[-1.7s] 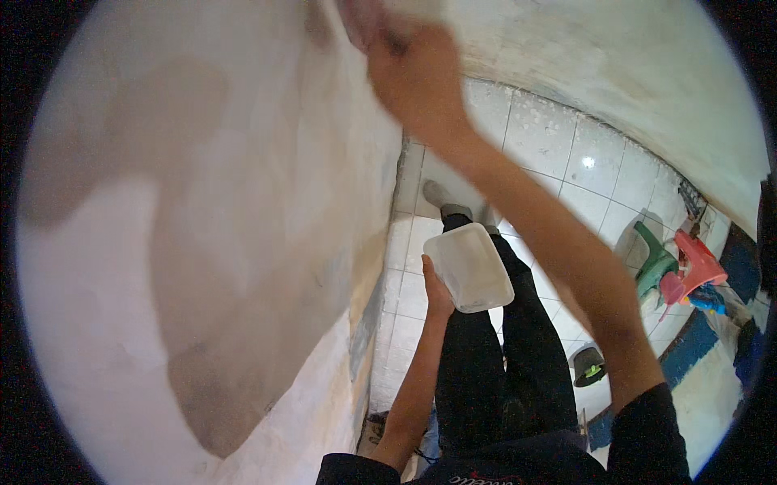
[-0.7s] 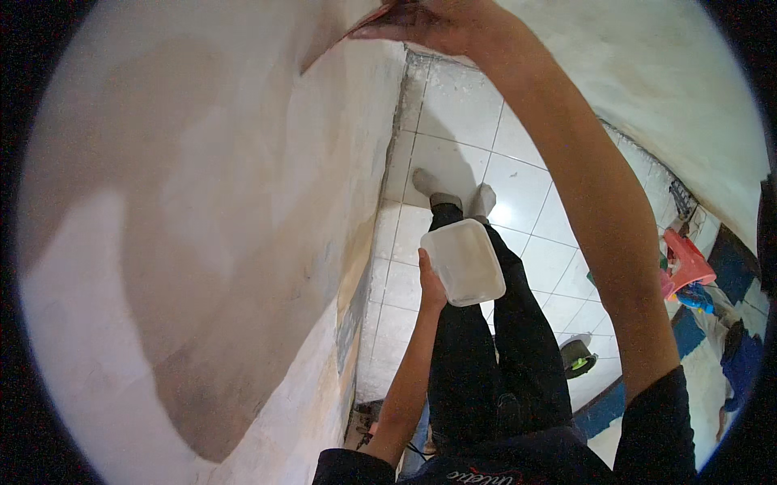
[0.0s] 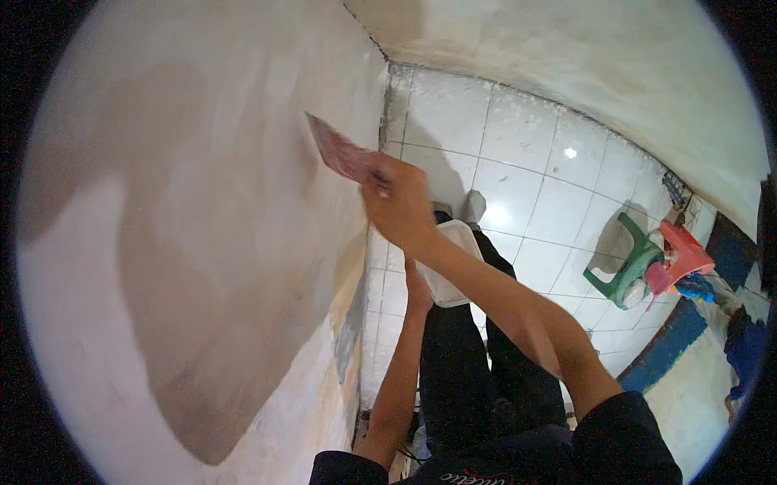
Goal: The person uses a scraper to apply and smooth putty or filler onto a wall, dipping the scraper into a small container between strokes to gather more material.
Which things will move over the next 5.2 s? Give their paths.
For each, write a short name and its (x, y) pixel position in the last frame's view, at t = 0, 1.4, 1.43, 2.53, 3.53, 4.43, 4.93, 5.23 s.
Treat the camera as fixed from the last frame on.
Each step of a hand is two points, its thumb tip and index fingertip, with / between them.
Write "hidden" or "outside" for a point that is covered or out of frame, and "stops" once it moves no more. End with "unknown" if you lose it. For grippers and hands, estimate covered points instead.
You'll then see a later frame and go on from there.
red plastic putty scraper: (342, 153) (498, 169) (496, 167) (370, 119) (392, 95) (368, 102) (378, 100) (351, 109)
white plastic putty container: (450, 261) (459, 170) (456, 168) (420, 239) (451, 229) (462, 204) (465, 201) (471, 204)
left hand: (404, 253)/(419, 235) (407, 156)/(439, 141) (404, 156)/(436, 141) (381, 228)/(399, 216) (409, 221)/(426, 215) (427, 199)/(442, 193) (428, 193)/(444, 187) (435, 196)/(447, 195)
right hand: (368, 175)/(363, 158) (529, 167)/(526, 159) (527, 166)/(523, 160) (376, 126)/(377, 131) (386, 97)/(397, 101) (370, 79)/(370, 88) (384, 86)/(382, 93) (357, 139)/(351, 123)

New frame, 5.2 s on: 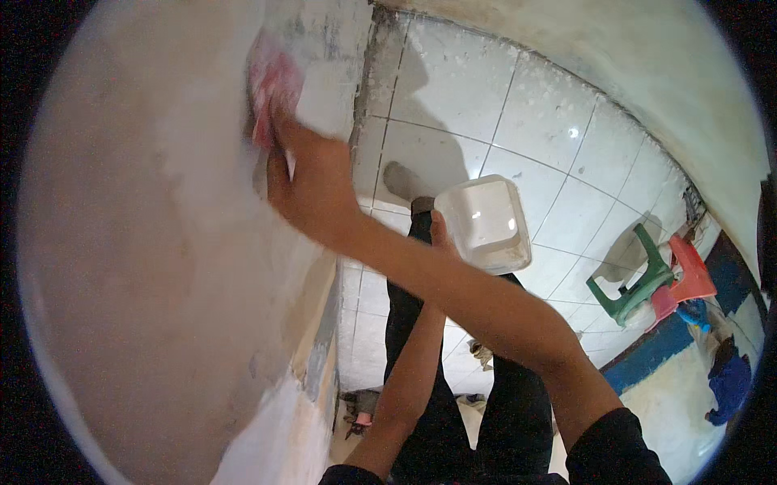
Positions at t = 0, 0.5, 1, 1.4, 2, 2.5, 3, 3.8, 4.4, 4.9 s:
red plastic putty scraper: (276, 85) (303, 25) (340, 174) (273, 111) (278, 65) (366, 145) (343, 201) (524, 281) (489, 296) (389, 287)
white plastic putty container: (483, 226) (497, 210) (490, 231) (491, 233) (501, 233) (501, 233) (502, 232) (473, 266) (459, 275) (415, 299)
left hand: (432, 215)/(447, 204) (438, 211)/(457, 203) (438, 215)/(457, 203) (439, 216)/(461, 206) (450, 217)/(470, 210) (455, 214)/(476, 203) (451, 209)/(475, 196) (407, 249)/(448, 213) (393, 273)/(431, 241) (351, 274)/(382, 234)
right hand: (289, 145)/(277, 114) (314, 68)/(309, 34) (351, 213)/(345, 179) (293, 170)/(285, 133) (287, 133)/(276, 93) (360, 176)/(359, 140) (342, 246)/(336, 230) (554, 313)/(555, 286) (529, 295)/(522, 285) (422, 307)/(417, 287)

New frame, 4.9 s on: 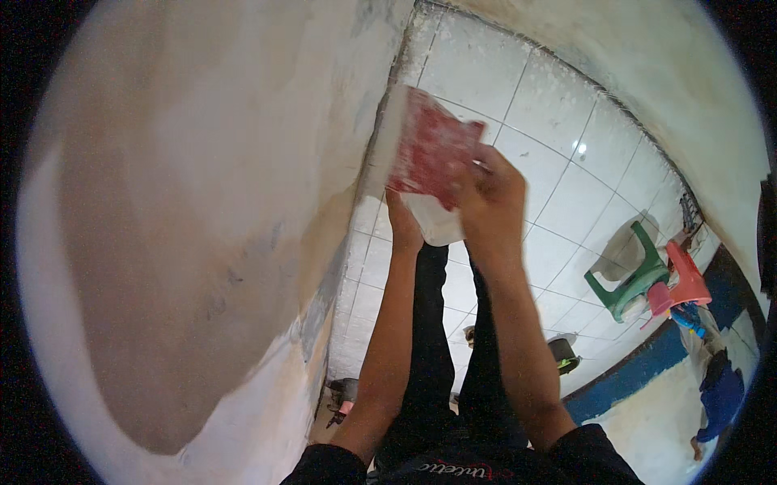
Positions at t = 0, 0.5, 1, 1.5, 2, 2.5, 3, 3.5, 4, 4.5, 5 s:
red plastic putty scraper: (431, 148) (312, 129) (305, 143) (350, 176) (337, 112) (380, 112) (362, 139) (337, 256) (388, 155) (361, 142) (371, 96)
white plastic putty container: (435, 216) (437, 218) (438, 220) (442, 233) (460, 234) (462, 236) (465, 239) (469, 241) (481, 232) (487, 220) (487, 230)
left hand: (382, 180)/(410, 158) (386, 203)/(411, 188) (387, 205)/(406, 190) (396, 215)/(416, 203) (418, 217)/(438, 214) unknown
right hand: (457, 165)/(452, 153) (304, 174)/(312, 140) (302, 205)/(311, 164) (362, 205)/(366, 189) (333, 135)/(336, 129) (379, 132)/(377, 129) (367, 182)/(366, 152) (343, 269)/(338, 238) (387, 154)/(390, 157) (357, 136)/(362, 137) (368, 109)/(369, 101)

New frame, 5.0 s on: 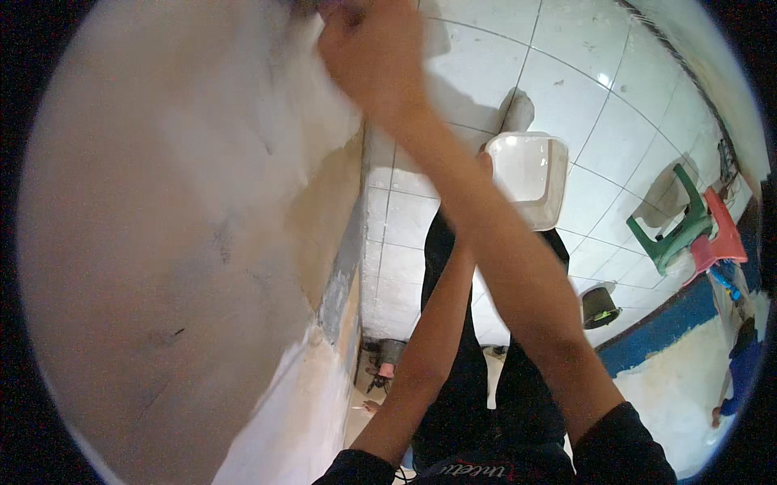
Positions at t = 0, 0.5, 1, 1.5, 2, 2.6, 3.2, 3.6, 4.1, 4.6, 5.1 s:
red plastic putty scraper: (325, 6) (371, 21) (330, 133) (292, 393) hidden hidden hidden hidden hidden hidden hidden
white plastic putty container: (528, 179) (519, 199) (507, 194) (545, 226) (671, 365) hidden hidden hidden hidden hidden hidden
left hand: (481, 157)/(497, 153) (459, 177)/(477, 168) (457, 173)/(469, 160) (486, 188)/(503, 174) (700, 363)/(703, 304) unknown
right hand: (324, 24)/(326, 16) (367, 69)/(361, 36) (345, 174)/(337, 143) (363, 422)/(343, 395) unknown

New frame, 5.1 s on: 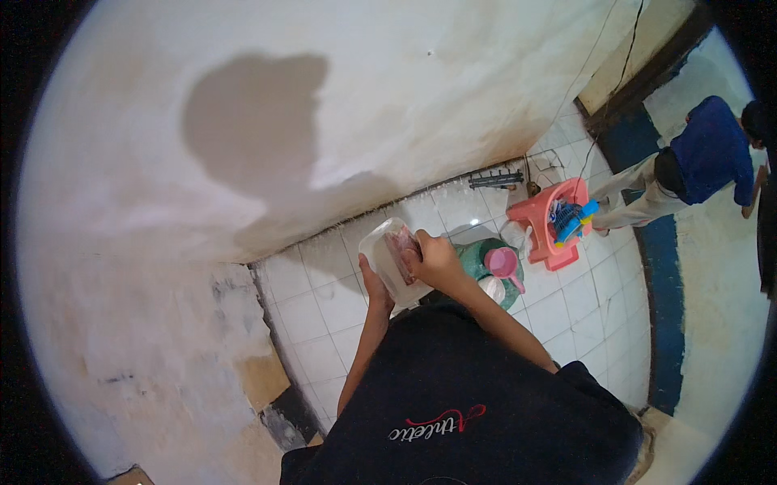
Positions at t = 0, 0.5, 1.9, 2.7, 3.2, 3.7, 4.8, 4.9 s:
red plastic putty scraper: (404, 253) (409, 295) (428, 211) (441, 200) (458, 203) (449, 205) (453, 148) (457, 138)
white plastic putty container: (395, 263) (400, 289) (415, 227) (431, 217) (443, 220) (444, 214) (411, 225) (410, 232)
left hand: (358, 255)/(381, 242) (363, 284)/(389, 268) (376, 220)/(403, 206) (396, 204)/(422, 198) (411, 203)/(436, 198) (413, 197)/(433, 198) (386, 216)/(399, 217) (385, 223)/(397, 223)
right hand: (408, 254)/(418, 248) (416, 295)/(426, 286) (436, 207)/(444, 204) (451, 198)/(458, 197) (469, 204)/(477, 203) (462, 200)/(466, 198) (462, 144)/(457, 144) (466, 130)/(461, 132)

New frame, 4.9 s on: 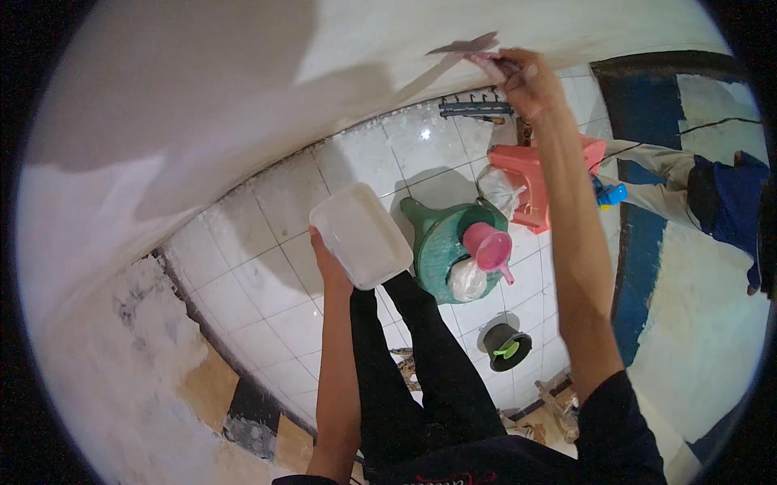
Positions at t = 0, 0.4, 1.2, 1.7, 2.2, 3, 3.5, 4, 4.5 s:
red plastic putty scraper: (480, 59) (517, 76) (550, 59) (485, 49) (451, 94) (495, 92) (605, 58) (456, 193) (454, 199)
white plastic putty container: (361, 235) (354, 251) (365, 253) (360, 257) (372, 248) (376, 247) (378, 245) (425, 201) (443, 205)
left hand: (311, 227)/(335, 213) (305, 245)/(330, 231) (316, 248)/(336, 233) (313, 251)/(335, 237) (320, 244)/(344, 230) unknown
right hand: (507, 51)/(490, 49) (537, 85)/(525, 80) (572, 77)/(553, 69) (514, 43)/(500, 39) (469, 85)/(456, 83) (511, 72)/(499, 73) (629, 85)/(609, 73) (480, 213)/(484, 202) (480, 211)/(481, 200)

